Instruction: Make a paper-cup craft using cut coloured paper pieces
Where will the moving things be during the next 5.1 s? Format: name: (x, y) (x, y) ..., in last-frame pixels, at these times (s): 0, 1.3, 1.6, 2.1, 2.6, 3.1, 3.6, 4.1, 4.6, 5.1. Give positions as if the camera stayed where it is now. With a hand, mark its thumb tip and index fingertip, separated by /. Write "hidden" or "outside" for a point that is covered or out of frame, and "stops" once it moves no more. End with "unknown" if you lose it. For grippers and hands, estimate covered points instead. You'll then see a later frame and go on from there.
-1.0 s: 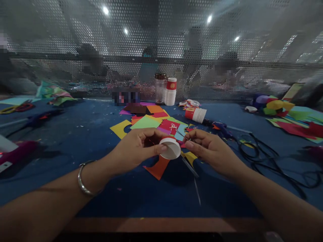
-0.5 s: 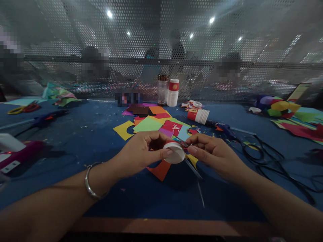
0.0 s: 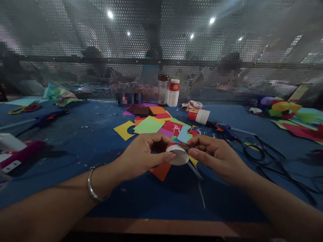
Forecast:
paper cup base with orange paper circle: (177, 154) (173, 150) (175, 149) (177, 154) (176, 154) (174, 152) (166, 135) (166, 134) (163, 130) (161, 134)
small dark thread snips: (186, 146) (186, 140) (187, 144) (185, 145) (186, 145) (185, 141) (194, 138) (199, 141) (203, 142) (199, 143)
left hand: (180, 157)/(175, 151) (175, 150)/(174, 146) (175, 149)/(170, 130) (176, 154)/(172, 131) (176, 153)/(170, 130) (174, 148)/(165, 121) (165, 137)/(163, 128) (162, 132)/(162, 131) (157, 131)/(161, 135) (161, 141)/(164, 144)
right hand: (185, 151)/(186, 154) (188, 144)/(189, 150) (186, 145)/(188, 152) (185, 148)/(187, 155) (186, 146)/(190, 157) (187, 144)/(189, 152) (190, 141)/(194, 142) (196, 144)/(203, 147) (199, 144)/(209, 148) (199, 139)/(203, 141)

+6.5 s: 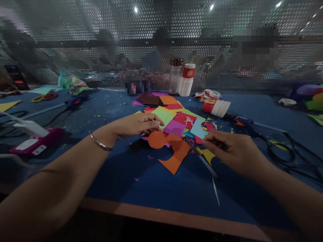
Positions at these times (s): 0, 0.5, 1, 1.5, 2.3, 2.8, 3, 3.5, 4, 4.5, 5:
paper cup base with orange paper circle: (156, 139) (159, 141) (167, 142) (176, 140) (160, 154) stops
orange paper piece with round cutout: (178, 153) (178, 153) (178, 153) (178, 153) (178, 151) (175, 156) (174, 157) (173, 158) (168, 114) (171, 128) (165, 126)
left hand: (162, 125)/(163, 127) (162, 153)/(169, 133) (172, 152)/(176, 139) (176, 147)/(186, 132) (178, 141)/(174, 132) (174, 144)/(175, 140) (172, 138)/(174, 136) (170, 152)/(167, 147) (168, 118)/(162, 109) (175, 139)/(172, 121) (156, 111)/(158, 107)
right hand: (202, 142)/(207, 150) (204, 142)/(207, 150) (203, 144)/(206, 152) (204, 144)/(201, 148) (203, 155)/(198, 155) (205, 156)/(199, 156) stops

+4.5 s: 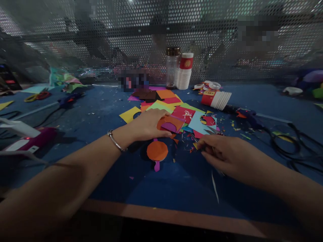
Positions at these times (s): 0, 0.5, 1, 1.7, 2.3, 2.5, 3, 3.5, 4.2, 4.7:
orange paper piece with round cutout: (168, 124) (161, 122) (165, 120) (167, 119) (163, 118) (163, 118) (165, 118) (165, 113) (182, 113) (190, 122)
left hand: (171, 135)/(169, 116) (151, 106)/(154, 102) (168, 129)/(165, 114) (172, 128)/(165, 115) (153, 107)/(156, 105) (156, 111)/(158, 107) (163, 118)/(160, 108) (162, 119)/(162, 110) (182, 119)/(175, 109) (190, 128)/(187, 119)
right hand: (204, 153)/(198, 152) (204, 153)/(197, 151) (204, 153)/(197, 152) (211, 158)/(207, 159) (217, 124)/(216, 128) (219, 128)/(216, 130) (205, 130)/(205, 131) (208, 127)/(209, 130) (202, 120)/(204, 124) (200, 124)/(202, 132)

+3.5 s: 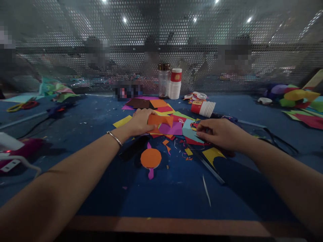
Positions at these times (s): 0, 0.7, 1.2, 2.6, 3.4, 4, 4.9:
small dark thread snips: hidden hidden hidden (212, 139) (198, 133) (192, 132) (189, 125)
orange paper piece with round cutout: (158, 121) (173, 121) (180, 128) (166, 117) (165, 114) (166, 115) (169, 119)
left hand: (156, 127)/(156, 118) (173, 126)/(166, 117) (181, 134)/(177, 126) (164, 120)/(161, 115) (163, 118)/(159, 115) (165, 120)/(163, 116) (170, 126)/(168, 119)
right hand: (197, 133)/(199, 136) (191, 127)/(193, 130) (189, 130)/(191, 137) (204, 134)/(215, 138) (189, 133)/(193, 131) (184, 135)/(181, 131) (187, 129)/(183, 129)

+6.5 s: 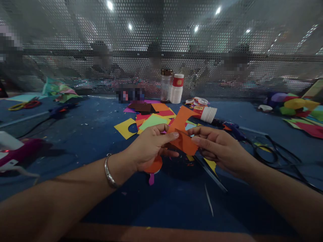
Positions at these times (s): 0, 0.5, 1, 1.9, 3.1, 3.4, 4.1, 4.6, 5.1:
small dark thread snips: (189, 135) (188, 136) (187, 137) (200, 141) hidden hidden hidden hidden hidden
orange paper piece with round cutout: (181, 133) (183, 135) (185, 139) (173, 132) (184, 137) (186, 138) (183, 138) (183, 139) (182, 143)
left hand: (179, 135)/(178, 133) (182, 137)/(180, 136) (185, 140)/(182, 140) (177, 132)/(171, 126) (185, 137)/(186, 145) (192, 145)/(187, 144) (189, 151)/(182, 150) (186, 152)/(181, 155) (189, 155)/(177, 157)
right hand: (189, 137)/(186, 137) (189, 137)/(186, 138) (187, 139)/(187, 139) (199, 143)/(200, 139) (190, 139)/(192, 138) (187, 142)/(193, 136) (185, 144)/(188, 132) (182, 146)/(186, 140) (183, 149)/(187, 141)

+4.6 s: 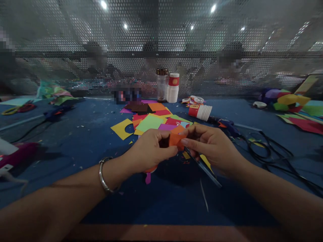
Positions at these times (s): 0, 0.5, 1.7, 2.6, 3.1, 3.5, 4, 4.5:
left hand: (180, 150)/(176, 153) (184, 153)/(172, 156) (181, 149)/(173, 151) (180, 144)/(171, 139) (179, 144)/(175, 142) (185, 143)/(180, 145) (181, 146)/(179, 146) (180, 142)/(179, 146)
right hand: (176, 145)/(181, 138) (177, 147)/(182, 139) (175, 152)/(179, 145) (185, 144)/(180, 146) (185, 145)/(181, 147) (185, 142)/(184, 144) (183, 142)/(183, 144) (182, 141)/(184, 145)

